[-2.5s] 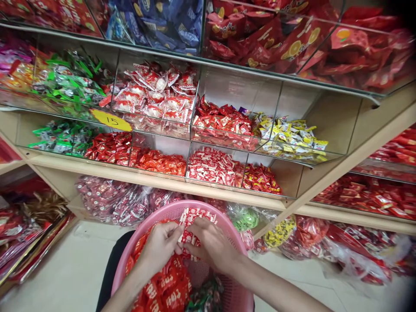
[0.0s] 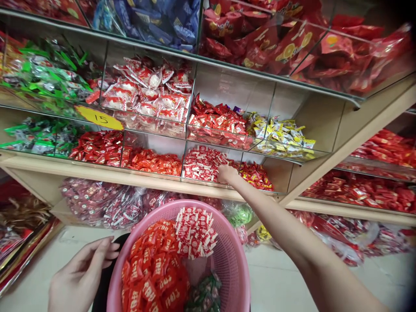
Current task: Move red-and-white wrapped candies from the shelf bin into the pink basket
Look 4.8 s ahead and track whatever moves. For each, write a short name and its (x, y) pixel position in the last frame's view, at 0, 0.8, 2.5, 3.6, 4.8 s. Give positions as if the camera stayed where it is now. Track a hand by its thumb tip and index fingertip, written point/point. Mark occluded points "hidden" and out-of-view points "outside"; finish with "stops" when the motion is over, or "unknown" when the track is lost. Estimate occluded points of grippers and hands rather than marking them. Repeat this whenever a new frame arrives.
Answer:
red-and-white wrapped candy: hidden hidden (217, 168) (197, 231) (197, 236)
right hand: (220, 178)/(220, 173) (209, 236)/(208, 242) (222, 173)/(217, 170) (199, 235)/(198, 232) (201, 241)/(199, 242)

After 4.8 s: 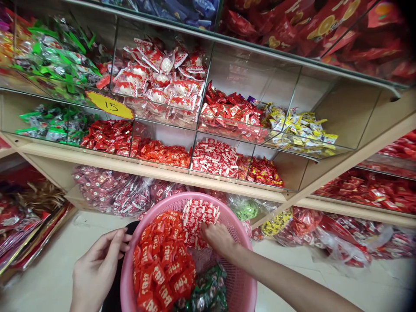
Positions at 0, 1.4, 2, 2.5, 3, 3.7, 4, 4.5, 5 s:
pink plastic basket: (188, 261) (188, 261) (188, 261) (188, 261) (188, 261) (188, 261) (188, 261) (192, 251) (193, 256)
red-and-white wrapped candy: hidden (224, 163) (207, 194) (200, 213) (201, 216) (200, 215) hidden hidden hidden
right hand: (207, 232)/(205, 233) (223, 170)/(224, 167) (208, 197)/(211, 196) (203, 225)/(205, 225) (205, 225)/(205, 231) (200, 225)/(203, 224) (205, 204)/(210, 204) (231, 165)/(227, 166) (231, 160)/(228, 161)

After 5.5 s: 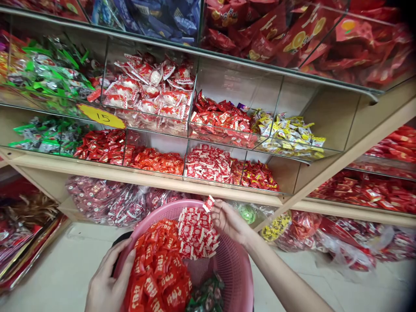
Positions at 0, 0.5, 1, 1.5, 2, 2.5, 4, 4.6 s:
red-and-white wrapped candy: (209, 204) (210, 218) (198, 222) (182, 215) (183, 217) hidden hidden hidden
red-and-white wrapped candy: hidden hidden hidden hidden hidden hidden (220, 166) (200, 223)
right hand: (214, 203)/(215, 205) (210, 210)/(208, 211) (195, 227)/(196, 221) (188, 225)/(184, 226) (188, 226)/(185, 228) (198, 190)/(199, 191) (218, 171)/(221, 169) (203, 242)/(204, 230)

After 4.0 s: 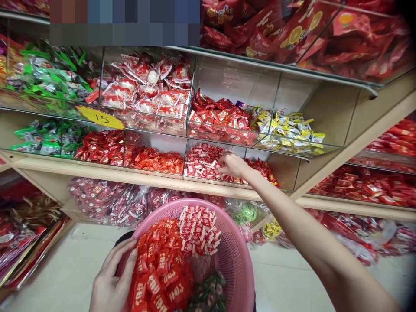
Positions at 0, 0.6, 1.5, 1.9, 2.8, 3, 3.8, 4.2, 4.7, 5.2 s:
red-and-white wrapped candy: (220, 165) (201, 221) (199, 218) (199, 218) hidden hidden hidden hidden hidden hidden
red-and-white wrapped candy: hidden hidden hidden hidden hidden (219, 162) (190, 234) (183, 240) (183, 240) hidden
right hand: (218, 170)/(221, 168) (205, 240)/(205, 228) (202, 231)/(202, 222) (201, 229)/(201, 224) (223, 169)/(219, 164) (222, 165)/(219, 163) (196, 243)/(191, 239) (188, 250)/(186, 244) (187, 248)/(185, 245) (193, 219)/(195, 217)

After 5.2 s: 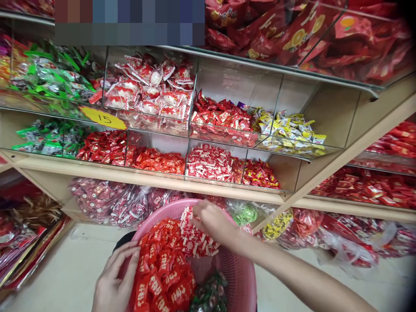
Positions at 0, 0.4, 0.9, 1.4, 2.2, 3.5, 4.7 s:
red-and-white wrapped candy: hidden hidden (222, 163) (205, 193) (184, 236) hidden hidden
red-and-white wrapped candy: hidden hidden hidden hidden hidden (211, 171) (187, 235)
right hand: (194, 219)/(196, 217) (224, 170)/(224, 169) (225, 169)/(223, 167) (210, 199)/(209, 199) (190, 245)/(186, 241) (209, 171)/(212, 170) (192, 240)/(190, 241)

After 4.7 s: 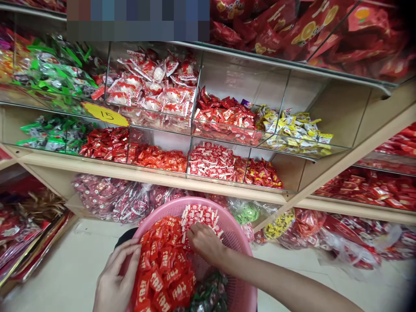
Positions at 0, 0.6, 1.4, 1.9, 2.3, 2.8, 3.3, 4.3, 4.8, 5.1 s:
pink plastic basket: (187, 265) (187, 263) (186, 263) (187, 259) (189, 259) (189, 260) (188, 258) (188, 252) (188, 261) (188, 263)
red-and-white wrapped candy: hidden hidden (211, 172) (192, 228) (188, 231) (190, 225) hidden hidden hidden hidden
red-and-white wrapped candy: hidden hidden hidden hidden hidden hidden hidden (217, 169) (206, 223) (202, 257)
left hand: (139, 255)/(140, 249) (139, 255)/(141, 248) (139, 255)/(140, 249) (139, 257)/(140, 249) (138, 257)/(139, 250) (138, 258)/(140, 251) (139, 256)/(140, 248) (171, 207)/(176, 200) stops
right hand: (193, 238)/(191, 239) (202, 183)/(204, 185) (210, 178)/(212, 175) (195, 236)/(195, 233) (191, 237)/(190, 237) (189, 235)/(191, 231) (212, 170)/(215, 172) (212, 175)/(217, 175) (206, 225)/(209, 227) (210, 263)/(209, 260)

